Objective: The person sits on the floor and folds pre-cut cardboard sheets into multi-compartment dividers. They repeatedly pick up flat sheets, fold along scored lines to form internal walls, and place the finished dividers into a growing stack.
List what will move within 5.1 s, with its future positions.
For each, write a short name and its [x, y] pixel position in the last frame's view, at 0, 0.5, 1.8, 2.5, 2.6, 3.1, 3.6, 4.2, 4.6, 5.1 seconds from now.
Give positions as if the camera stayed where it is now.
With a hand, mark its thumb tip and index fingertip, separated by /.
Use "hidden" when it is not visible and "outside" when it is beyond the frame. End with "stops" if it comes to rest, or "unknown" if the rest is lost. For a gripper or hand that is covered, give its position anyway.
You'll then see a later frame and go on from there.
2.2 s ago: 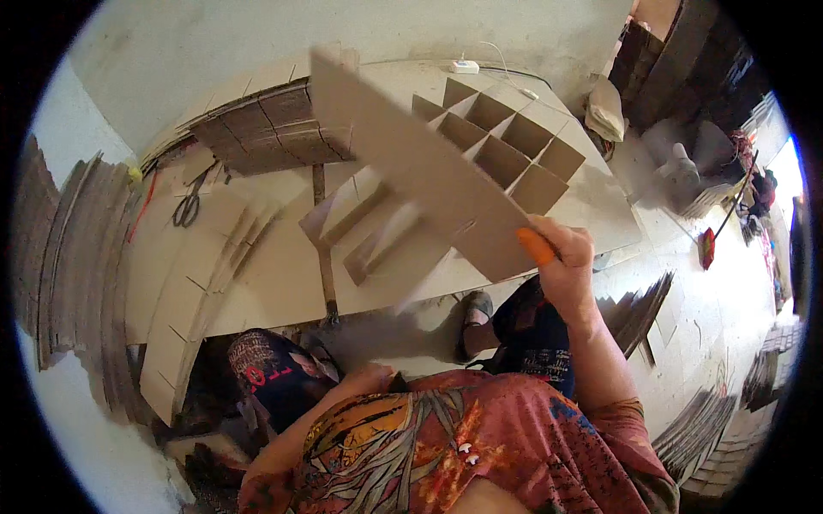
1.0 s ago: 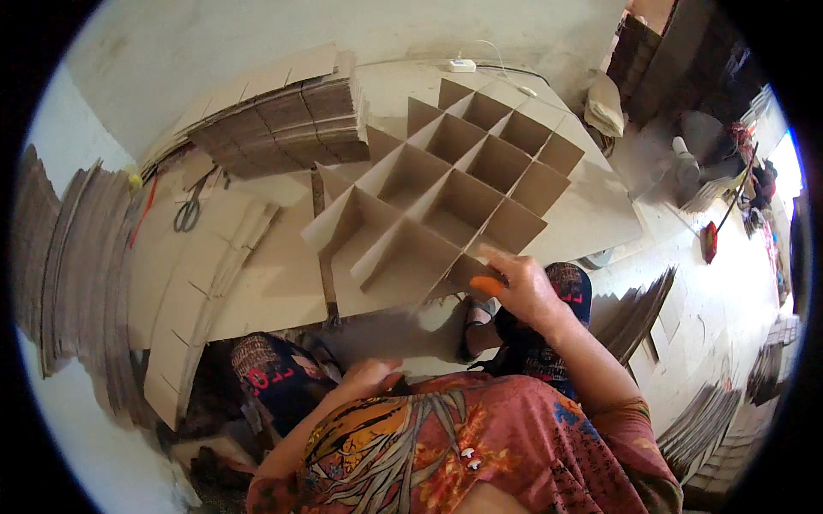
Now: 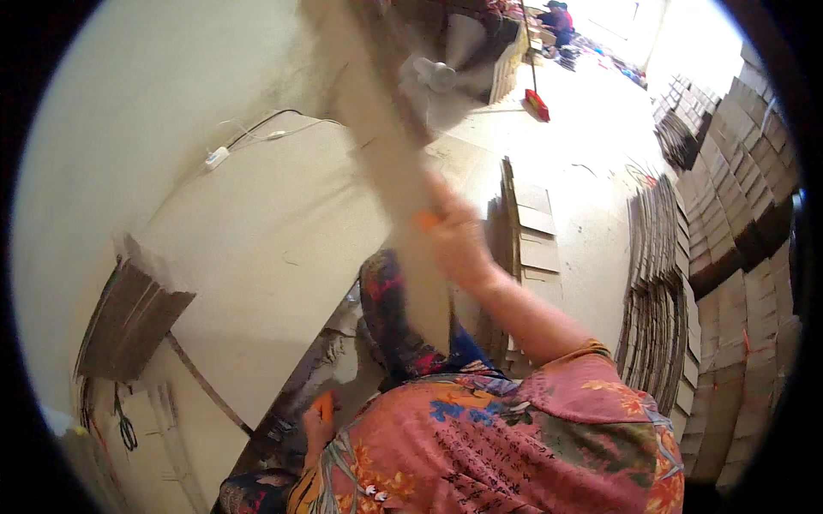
cardboard grid divider: [392, 161] [542, 259] [462, 237] stops
short slotted cardboard strip: hidden hidden [79, 304] [90, 298] [88, 301] [76, 264] [204, 339] [196, 352] [161, 353] [220, 338]
long slotted cardboard strip: [166, 484] [166, 484] [166, 484] [166, 484] [166, 484] [166, 484] [166, 484] [160, 489] [230, 464] [267, 416]
left hand: [327, 398]/[331, 393] [339, 410]/[339, 401] [131, 307]/[118, 299] [110, 264]/[109, 263] [108, 263]/[106, 263] [105, 245]/[104, 238] [186, 435]/[161, 442] [158, 438]/[158, 440] [230, 397]/[228, 407] [224, 371]/[205, 361]
right hand: [421, 210]/[420, 166] [535, 291]/[540, 273] [354, 255]/[323, 242] [369, 440]/outside [370, 439]/outside [271, 339]/[209, 309] [294, 317]/[294, 316] [290, 336]/[284, 333] [250, 327]/[244, 325] [300, 327]/[289, 301]

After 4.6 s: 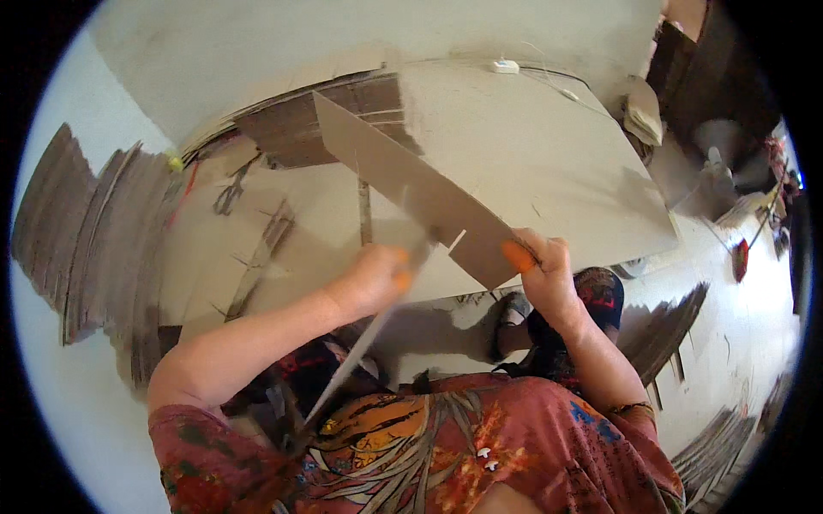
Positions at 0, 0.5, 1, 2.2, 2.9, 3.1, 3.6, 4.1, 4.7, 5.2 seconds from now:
short slotted cardboard strip: [418, 190] [477, 230] [429, 228] [464, 245] [428, 234] [419, 219] [447, 218] [465, 213] [515, 194] [539, 153]
long slotted cardboard strip: [366, 337] [450, 329] [424, 338] [455, 343] [430, 341] [418, 350] [434, 351] [450, 343] [479, 312] [492, 265]
long slotted cardboard strip: [231, 276] [231, 276] [231, 276] [401, 332] [394, 318] [391, 320] [425, 315] [444, 303] [462, 280] [478, 238]
long slotted cardboard strip: hidden hidden hidden [243, 274] [228, 279] [269, 286] [355, 309] [371, 299] [427, 238] [458, 205]
short slotted cardboard strip: [296, 80] [296, 80] [296, 80] [296, 80] [296, 80] [296, 80] [296, 80] [296, 80] [296, 80] [322, 68]
left hand: [407, 274]/[394, 279] [415, 246]/[401, 222] [267, 241]/[260, 244] [451, 263]/[452, 264] [271, 236]/[264, 240] [298, 220]/[293, 224] [390, 237]/[379, 247] [412, 236]/[399, 244] [399, 143]/[384, 125] [360, 70]/[358, 66]
right hand: [509, 246]/[503, 239] [534, 282]/[541, 253] [488, 251]/[474, 228] [521, 270]/[498, 241] [487, 257]/[467, 227] [495, 264]/[473, 227] [513, 259]/[493, 222] [527, 255]/[508, 220] [547, 210]/[533, 189] [558, 156]/[556, 127]

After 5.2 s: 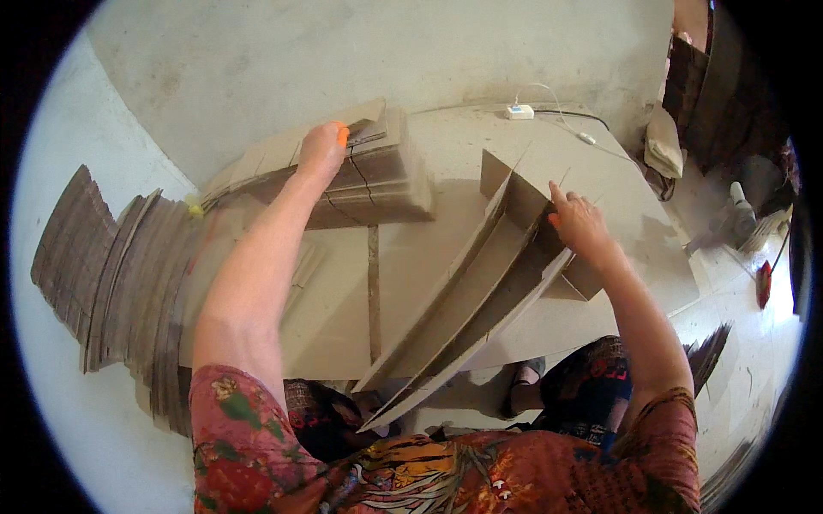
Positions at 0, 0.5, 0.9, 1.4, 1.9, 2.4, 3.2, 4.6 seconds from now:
short slotted cardboard strip: [534, 212] hidden hidden hidden hidden [562, 235] [562, 235] [545, 232]
long slotted cardboard strip: [482, 337] [482, 347] [482, 347] [482, 347] [482, 347] [482, 347] [482, 347] [505, 347]
long slotted cardboard strip: [469, 308] [461, 315] [461, 315] [461, 315] [461, 315] [461, 315] [502, 305] [460, 305]
long slotted cardboard strip: [444, 283] [444, 293] [444, 293] [422, 294] [421, 287] [431, 277] [455, 261] [411, 279]
short slotted cardboard strip: [302, 139] [524, 181] [538, 215] [537, 219] [543, 227] [528, 266] [539, 269] [496, 272]
left hand: [344, 134]/[342, 129] [447, 297]/[443, 263] [385, 313]/[385, 304] [365, 307]/[366, 300] [364, 305]/[362, 294] [364, 305]/[362, 293] [501, 294]/[489, 269] [390, 208]/[376, 199]
right hand: [557, 210]/[553, 178] [608, 253]/[607, 233] [626, 286]/[621, 273] [621, 277]/[616, 268] [615, 285]/[611, 280] [600, 305]/[596, 295] [590, 321]/[593, 299] [567, 313]/[544, 285]

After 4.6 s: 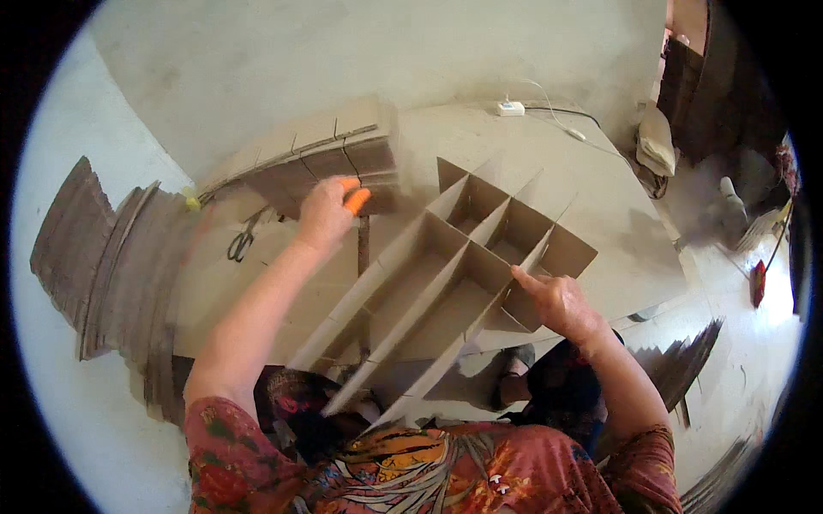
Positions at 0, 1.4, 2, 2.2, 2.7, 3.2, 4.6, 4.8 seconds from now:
short slotted cardboard strip: [518, 218] [505, 193] [505, 193] [505, 193] [516, 192] [529, 171] [497, 195] [497, 195]
long slotted cardboard strip: [476, 328] [453, 306] [453, 306] [453, 306] [477, 316] [496, 269] [472, 292] [472, 292]
long slotted cardboard strip: [435, 289] [412, 277] [412, 277] [418, 278] [430, 278] [450, 237] [422, 262] [422, 262]
long slotted cardboard strip: [386, 263] [366, 252] [366, 252] [366, 252] [381, 259] [405, 216] [395, 227] [395, 227]
short slotted cardboard strip: [465, 254] [456, 232] [456, 232] [456, 232] [478, 229] [494, 201] [473, 225] [473, 225]
short slotted cardboard strip: [298, 135] [436, 227] [436, 256] [431, 260] [448, 271] [467, 240] hidden [451, 249]
short slotted cardboard strip: hidden [284, 143] [284, 143] [284, 143] [284, 143] [284, 141] [382, 267] [383, 277]
left hand: [367, 196]/[354, 189] [335, 186]/[328, 172] [363, 238]/[357, 225] [395, 291]/[383, 287] [355, 225]/[342, 205] [340, 142]/[334, 131] [334, 207]/[339, 203] [340, 210]/[345, 206]
right hand: [541, 297]/[517, 269] [533, 270]/[524, 260] [520, 301]/[530, 249] [523, 313]/[501, 267] [530, 308]/[505, 274] [533, 281]/[517, 248] [508, 318]/[505, 310] [502, 328]/[500, 319]

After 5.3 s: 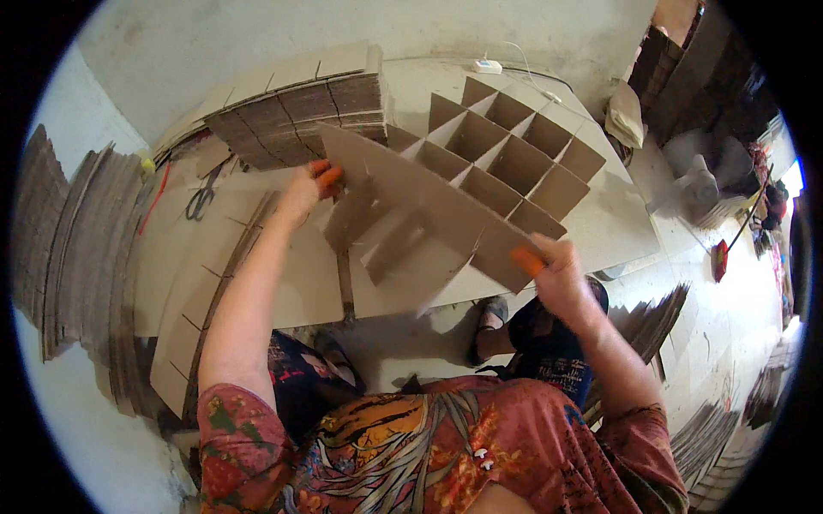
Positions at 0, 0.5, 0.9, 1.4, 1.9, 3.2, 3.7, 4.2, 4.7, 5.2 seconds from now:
short slotted cardboard strip: [427, 206] [416, 234] [418, 239] hidden hidden hidden hidden hidden hidden hidden
cardboard grid divider: hidden [454, 193] [450, 192] [483, 206] [733, 227] [661, 337] stops
short slotted cardboard strip: [280, 75] [280, 75] [280, 75] [280, 75] [280, 75] [280, 75] [278, 59] [288, 45] [428, 209] [416, 239]
left hand: [338, 168]/[340, 167] [298, 204]/[319, 203] [287, 233]/[329, 228] [439, 281]/[461, 263] [415, 331]/[417, 322] [383, 227]/[379, 212] [344, 80]/[339, 61] [338, 61]/[341, 54] [337, 271]/[322, 243] [228, 253]/[226, 255]
right hand: [516, 255]/[512, 249] [484, 264]/[495, 209] [497, 206]/[516, 174] [488, 258]/[488, 235] [694, 331]/[712, 299] [606, 336]/[624, 317] [518, 320]/[519, 304] [507, 323]/[502, 307] [513, 288]/[508, 278] [505, 302]/[505, 300]

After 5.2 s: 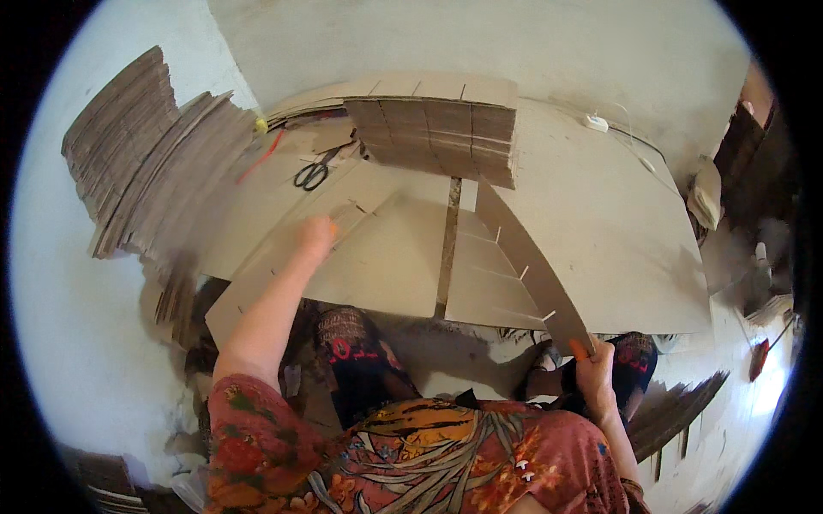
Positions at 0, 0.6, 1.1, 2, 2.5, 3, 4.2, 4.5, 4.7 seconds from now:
short slotted cardboard strip: [530, 263] [515, 208] [556, 251] [524, 262] [508, 256] [522, 228] [535, 249] [548, 258] [557, 276]
long slotted cardboard strip: [289, 257] [423, 346] [476, 350] [487, 347] [472, 360] [487, 362] [496, 364] [503, 367] [513, 371]
long slotted cardboard strip: hidden [321, 247] [321, 247] [321, 247] [293, 254] [437, 326] [511, 328] [539, 328] [548, 331]
long slotted cardboard strip: hidden hidden hidden hidden hidden [305, 248] [363, 284] [436, 317] [470, 309]
left hand: [330, 230]/[326, 231] [475, 296]/[477, 282] [518, 317]/[514, 314] [481, 279]/[469, 254] [341, 222]/[332, 223] [477, 252]/[463, 254] [396, 219]/[392, 218] [471, 242]/[467, 244] [493, 249]/[492, 248]
right hand: [572, 341]/[572, 340] [571, 306]/[568, 302] [592, 312]/[590, 312] [573, 328]/[589, 298] [550, 288]/[543, 269] [573, 302]/[565, 264] [580, 322]/[571, 279] [583, 323]/[574, 280] [586, 325]/[576, 288]

